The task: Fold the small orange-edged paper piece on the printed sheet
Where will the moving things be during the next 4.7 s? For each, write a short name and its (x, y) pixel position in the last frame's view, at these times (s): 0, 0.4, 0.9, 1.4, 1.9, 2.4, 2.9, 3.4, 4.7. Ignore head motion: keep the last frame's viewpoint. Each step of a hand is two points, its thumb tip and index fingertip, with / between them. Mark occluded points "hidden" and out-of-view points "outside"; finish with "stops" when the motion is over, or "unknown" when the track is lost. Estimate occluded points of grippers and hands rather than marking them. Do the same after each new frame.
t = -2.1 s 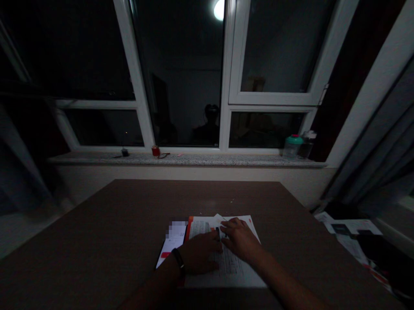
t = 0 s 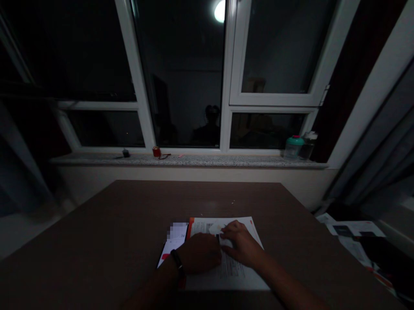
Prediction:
right hand: (224, 249)/(220, 240) (228, 238)/(221, 235) (226, 237)/(222, 232) (228, 235)/(222, 234) (236, 231)/(231, 225) (237, 237)/(234, 235) (230, 237)/(231, 239) (230, 233)/(229, 239) (234, 231)/(231, 235)

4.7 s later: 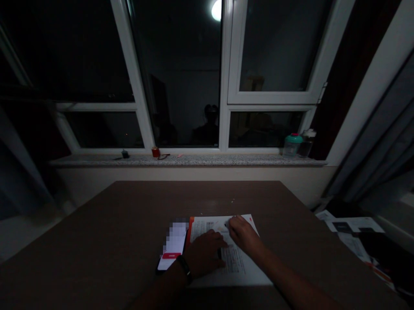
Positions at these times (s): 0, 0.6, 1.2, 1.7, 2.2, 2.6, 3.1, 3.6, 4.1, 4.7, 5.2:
left hand: (225, 269)/(230, 250) (224, 257)/(225, 244) (223, 257)/(223, 247) (218, 253)/(225, 230) (216, 253)/(225, 231) (216, 253)/(226, 233) (217, 253)/(227, 239) (216, 254)/(226, 234) (221, 251)/(226, 236) (224, 254)/(225, 247) (223, 256)/(223, 246)
right hand: (234, 230)/(232, 233) (231, 239)/(232, 239) (231, 231)/(231, 235) (228, 240)/(232, 239) (229, 241)/(231, 239) (228, 247)/(230, 244) (227, 249)/(229, 246) (231, 240)/(232, 240) (230, 244)/(231, 247) (231, 242)/(232, 243) (232, 232)/(231, 236)

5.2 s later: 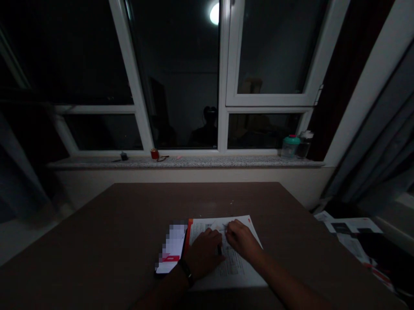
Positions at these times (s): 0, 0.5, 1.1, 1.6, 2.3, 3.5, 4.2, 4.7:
left hand: (222, 258)/(222, 248) (220, 263)/(224, 241) (221, 263)/(224, 245) (222, 263)/(224, 244) (221, 264)/(223, 242) (222, 260)/(224, 240) (215, 251)/(224, 236) (215, 252)/(223, 236)
right hand: (231, 234)/(230, 238) (231, 241)/(229, 244) (231, 241)/(230, 244) (231, 232)/(231, 236) (234, 229)/(233, 232) (231, 230)/(232, 233) (228, 255)/(233, 253) (231, 241)/(232, 244)

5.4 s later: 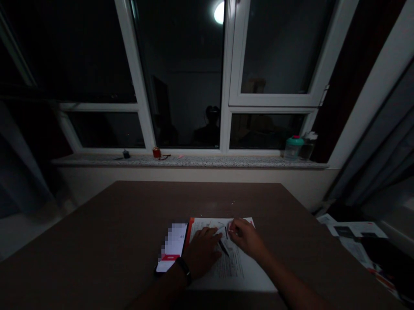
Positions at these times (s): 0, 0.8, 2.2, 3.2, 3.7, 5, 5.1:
left hand: (217, 254)/(224, 237) (218, 250)/(219, 233) (217, 250)/(221, 237) (218, 249)/(220, 236) (213, 242)/(220, 233) (209, 241)/(219, 236) (209, 243)/(220, 235)
right hand: (233, 233)/(233, 234) (243, 239)/(239, 237) (240, 238)/(232, 236) (227, 249)/(224, 236) (230, 238)/(224, 234) (238, 241)/(225, 237) (237, 241)/(225, 238)

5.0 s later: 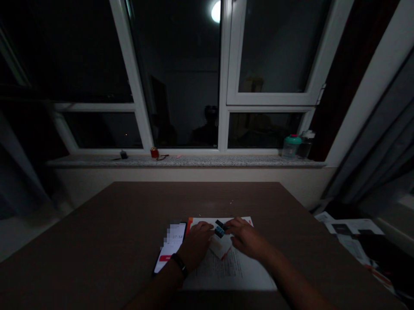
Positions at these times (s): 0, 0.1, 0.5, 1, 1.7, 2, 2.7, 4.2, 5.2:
left hand: (207, 241)/(218, 236) (208, 243)/(219, 235) (211, 248)/(221, 234) (214, 252)/(221, 235) (215, 254)/(222, 235) (217, 254)/(224, 235) (213, 247)/(222, 238) (215, 251)/(225, 234) (223, 264)/(231, 249)
right hand: (236, 241)/(224, 236) (235, 240)/(224, 237) (234, 239)/(223, 238) (228, 253)/(222, 237) (227, 253)/(221, 237) (227, 248)/(221, 237) (225, 255)/(220, 238) (225, 227)/(223, 227) (225, 228)/(223, 228)

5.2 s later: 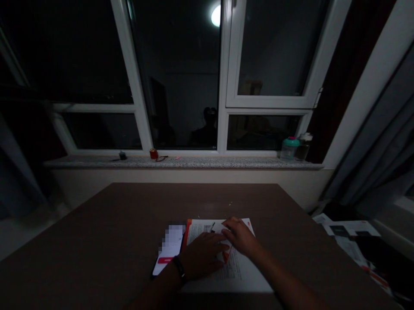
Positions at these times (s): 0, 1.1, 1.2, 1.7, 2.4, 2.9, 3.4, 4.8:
left hand: (222, 267)/(231, 252) (228, 280)/(233, 264) (229, 278)/(233, 263) (229, 279)/(234, 256) (230, 279)/(235, 255) (225, 272)/(229, 254) (224, 273)/(228, 254) (231, 284)/(234, 257)
right hand: (224, 230)/(222, 230) (228, 230)/(224, 227) (228, 231)/(223, 228) (229, 229)/(223, 223) (231, 230)/(224, 222) (230, 231)/(225, 223) (230, 234)/(224, 228) (229, 228)/(228, 226)

